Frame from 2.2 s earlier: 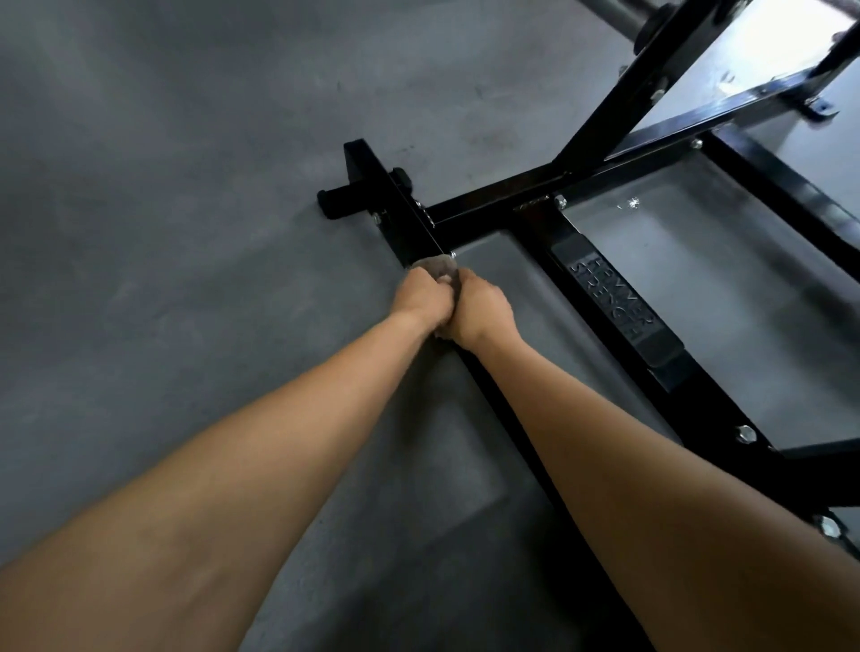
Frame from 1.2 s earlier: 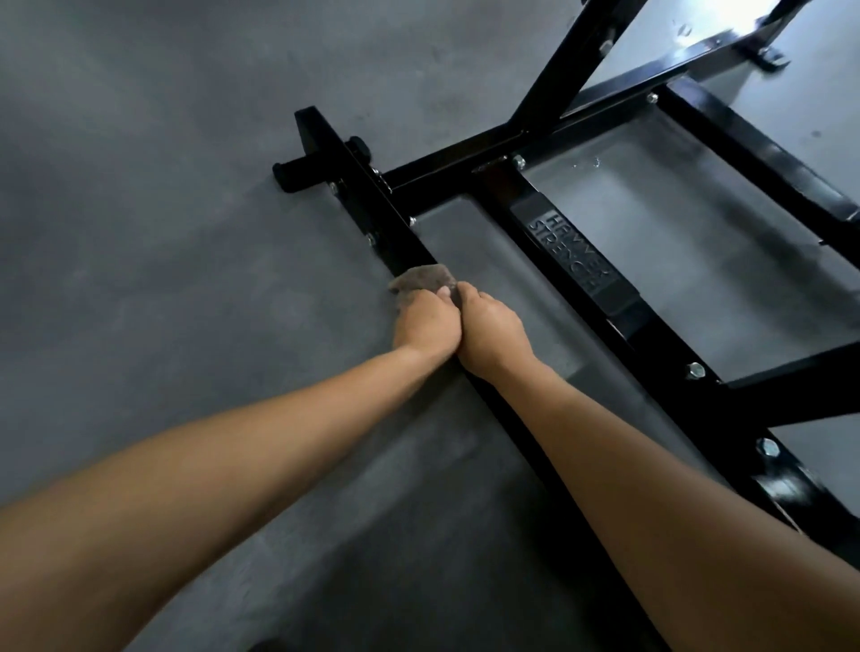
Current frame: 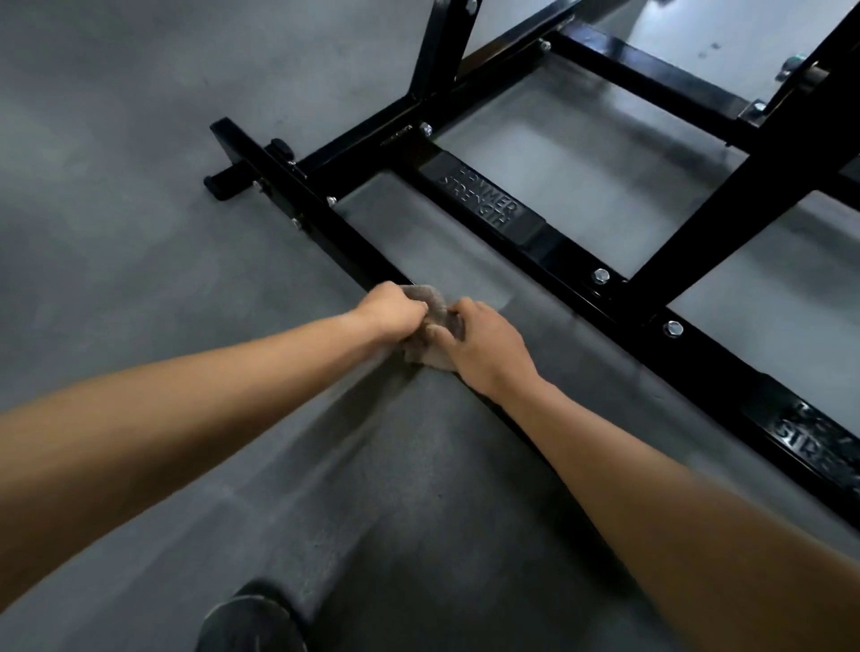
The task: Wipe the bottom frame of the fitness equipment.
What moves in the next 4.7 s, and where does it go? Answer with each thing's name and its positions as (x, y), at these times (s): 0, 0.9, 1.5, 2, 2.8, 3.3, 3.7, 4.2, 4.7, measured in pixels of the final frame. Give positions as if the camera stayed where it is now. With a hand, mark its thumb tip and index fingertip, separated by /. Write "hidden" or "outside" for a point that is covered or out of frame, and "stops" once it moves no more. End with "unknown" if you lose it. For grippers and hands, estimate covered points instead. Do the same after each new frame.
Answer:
gray-brown cleaning cloth: (430, 324) (519, 265) (601, 274) (714, 237) (688, 268) (658, 290) (697, 255) outside outside
left hand: (420, 309)/(426, 322) (566, 202)/(550, 207) (632, 218)/(590, 213) (693, 226)/(698, 216) (675, 263)/(679, 241) (640, 304)/(648, 265) (672, 263)/(688, 227) outside outside
right hand: (431, 326)/(451, 326) (569, 239)/(572, 243) (646, 285)/(655, 296) (761, 251)/(760, 228) (712, 276)/(709, 275) (660, 313)/(665, 289) (701, 262)/(705, 237) outside outside

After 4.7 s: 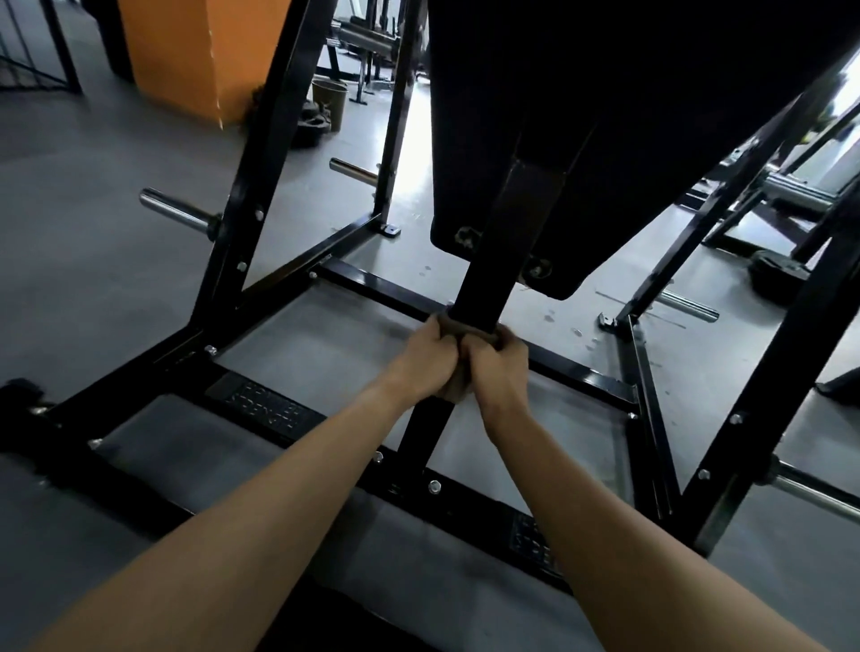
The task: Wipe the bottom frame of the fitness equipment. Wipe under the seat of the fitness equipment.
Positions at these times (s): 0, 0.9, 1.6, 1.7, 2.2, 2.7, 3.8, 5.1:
gray-brown cleaning cloth: (462, 347) (497, 265) (524, 190) (528, 175) (525, 186) (520, 200) (564, 208) (532, 265)
left hand: (448, 337)/(467, 323) (485, 258)/(512, 261) (526, 172)/(528, 180) (530, 157)/(529, 166) (501, 191)/(530, 190) (491, 187)/(529, 198) (572, 140)/(536, 116) (602, 142)/(550, 105)
right hand: (467, 338)/(468, 321) (504, 263)/(490, 270) (555, 184)/(553, 221) (559, 174)/(558, 214) (540, 199)/(554, 208) (522, 221)/(544, 233) (564, 196)/(546, 180) (530, 274)/(534, 247)

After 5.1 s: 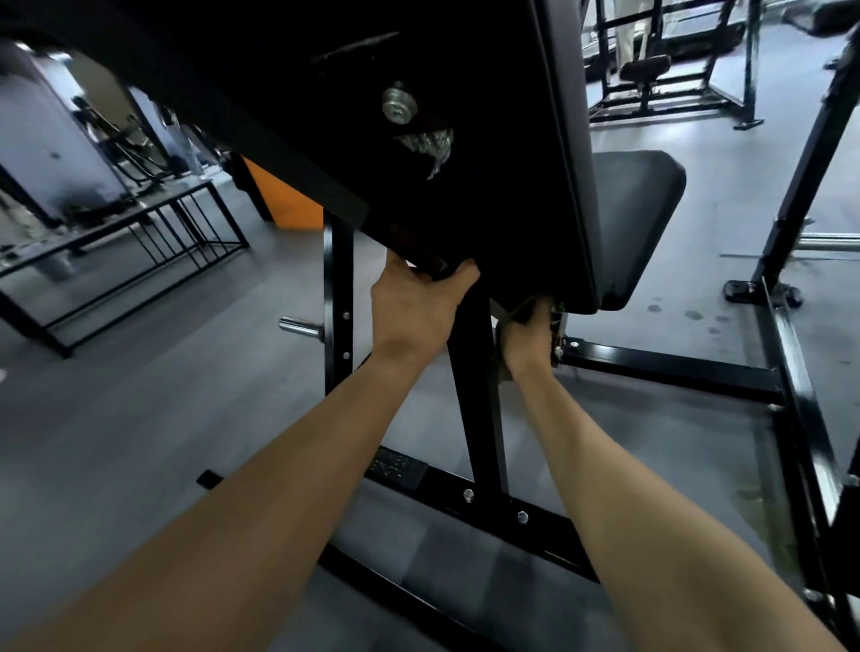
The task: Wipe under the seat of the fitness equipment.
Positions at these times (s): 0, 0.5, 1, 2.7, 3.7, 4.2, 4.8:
gray-brown cleaning cloth: (519, 323) (524, 334) (517, 290) (201, 52) outside outside (164, 97)
left hand: (475, 263)/(436, 247) (473, 263)/(437, 243) (477, 265)/(436, 244) (358, 199)/(374, 207) outside outside (191, 114)/(196, 98)
right hand: (518, 333)/(518, 306) (524, 342)/(527, 316) (495, 303)/(492, 284) outside outside outside (195, 110)/(183, 100)

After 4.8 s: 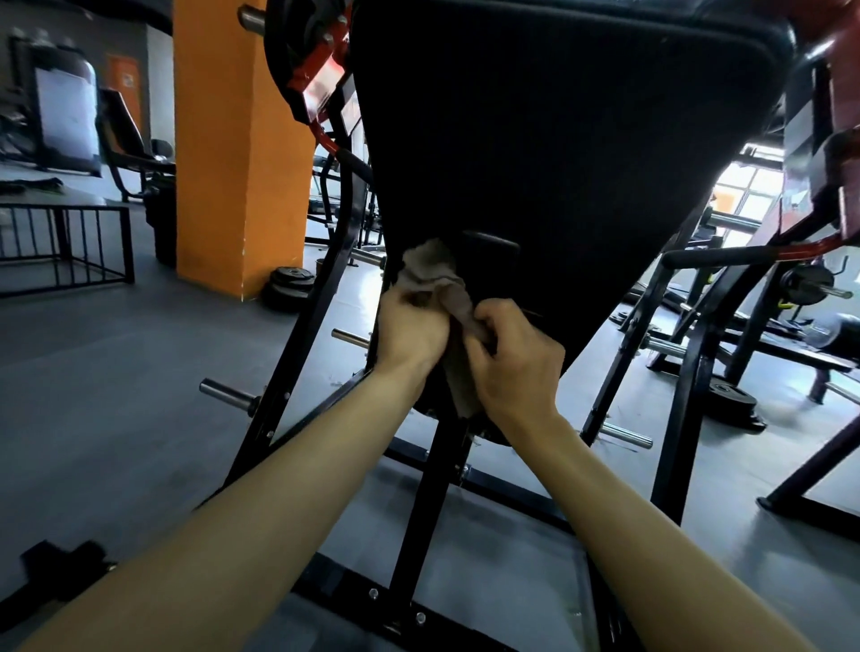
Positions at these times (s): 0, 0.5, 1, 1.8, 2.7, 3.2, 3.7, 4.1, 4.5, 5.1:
gray-brown cleaning cloth: (447, 298) (449, 306) (454, 341) (454, 383) (459, 411) (460, 417) (434, 441) (426, 496) (416, 528) (380, 574)
left hand: (441, 301)/(446, 296) (450, 304)/(460, 312) (449, 348)/(467, 345) (444, 365)/(456, 366) (451, 395)/(453, 402) (442, 405)/(450, 403) (426, 428)/(435, 436) (413, 471)/(433, 472) (409, 501)/(427, 499) (378, 556)/(384, 563)
right hand: (478, 319)/(481, 317) (483, 321)/(481, 335) (481, 349)/(493, 366) (469, 365)/(482, 382) (491, 416)/(477, 396) (479, 409)/(483, 406) (451, 434)/(448, 468) (437, 485)/(443, 516) (424, 533)/(428, 562) (385, 578)/(385, 592)

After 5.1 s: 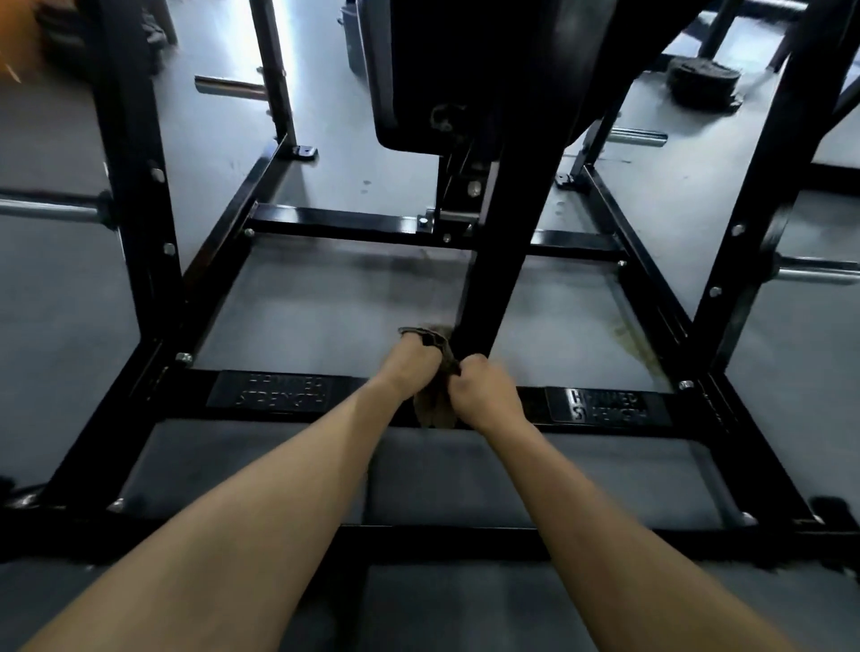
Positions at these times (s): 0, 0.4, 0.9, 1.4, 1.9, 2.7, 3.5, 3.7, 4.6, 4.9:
gray-brown cleaning cloth: (435, 374) (382, 364) (355, 396) (371, 411) (406, 380) (398, 387) (404, 407) (382, 386) (347, 393) (336, 391)
left hand: (421, 354)/(431, 359) (369, 350)/(370, 353) (330, 342)/(345, 343) (347, 369)/(360, 372) (377, 376)/(375, 375) (359, 391)/(366, 386) (356, 397)/(365, 383) (349, 396)/(363, 382) (290, 409)/(295, 397) (275, 405)/(285, 392)
right hand: (446, 376)/(454, 392) (379, 342)/(389, 352) (344, 395)/(349, 390) (369, 390)/(377, 382) (396, 413)/(392, 380) (389, 407)/(386, 391) (413, 393)/(410, 395) (376, 426)/(367, 414) (347, 423)/(348, 402) (331, 414)/(338, 387)

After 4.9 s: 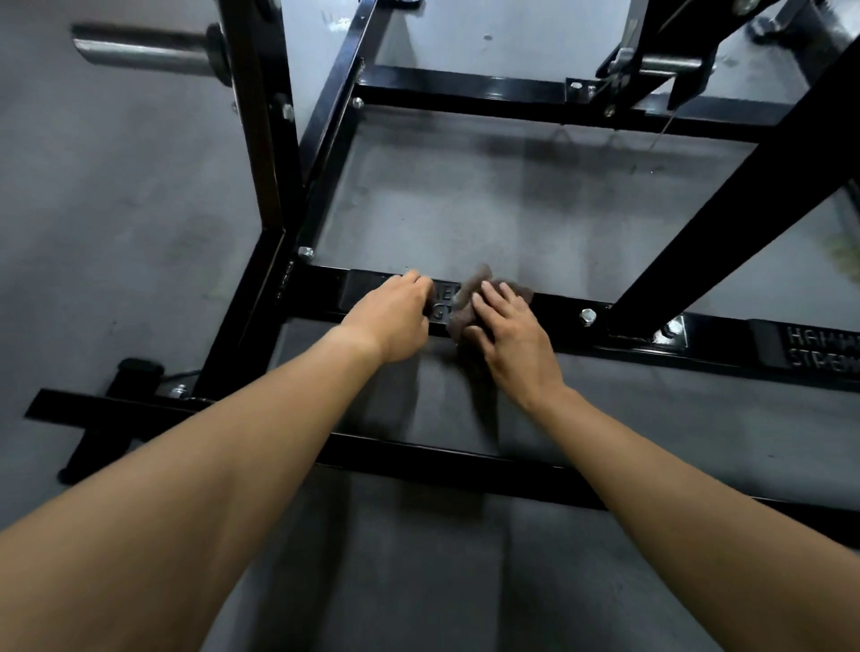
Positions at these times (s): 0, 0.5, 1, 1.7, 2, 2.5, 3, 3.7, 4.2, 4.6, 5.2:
gray-brown cleaning cloth: (478, 304) (428, 303) (380, 302) (312, 279) (296, 295) (314, 296) (306, 299) (259, 248) (261, 318) (261, 312) (244, 259)
left hand: (417, 314)/(424, 301) (373, 300)/(365, 277) (330, 267)/(325, 260) (259, 261)/(248, 248) (249, 299)/(247, 282) (256, 274)/(256, 275) (260, 269)/(259, 269) (215, 294)/(207, 285) (165, 357)/(174, 346) (206, 340)/(204, 329) (246, 330)/(220, 343)
right hand: (474, 330)/(480, 299) (419, 303)/(427, 273) (376, 290)/(386, 268) (318, 330)/(295, 289) (312, 305)/(301, 266) (308, 270)/(314, 262) (310, 259)/(317, 265) (244, 285)/(249, 279) (209, 296)/(250, 307) (220, 292)/(256, 304) (248, 296)/(236, 279)

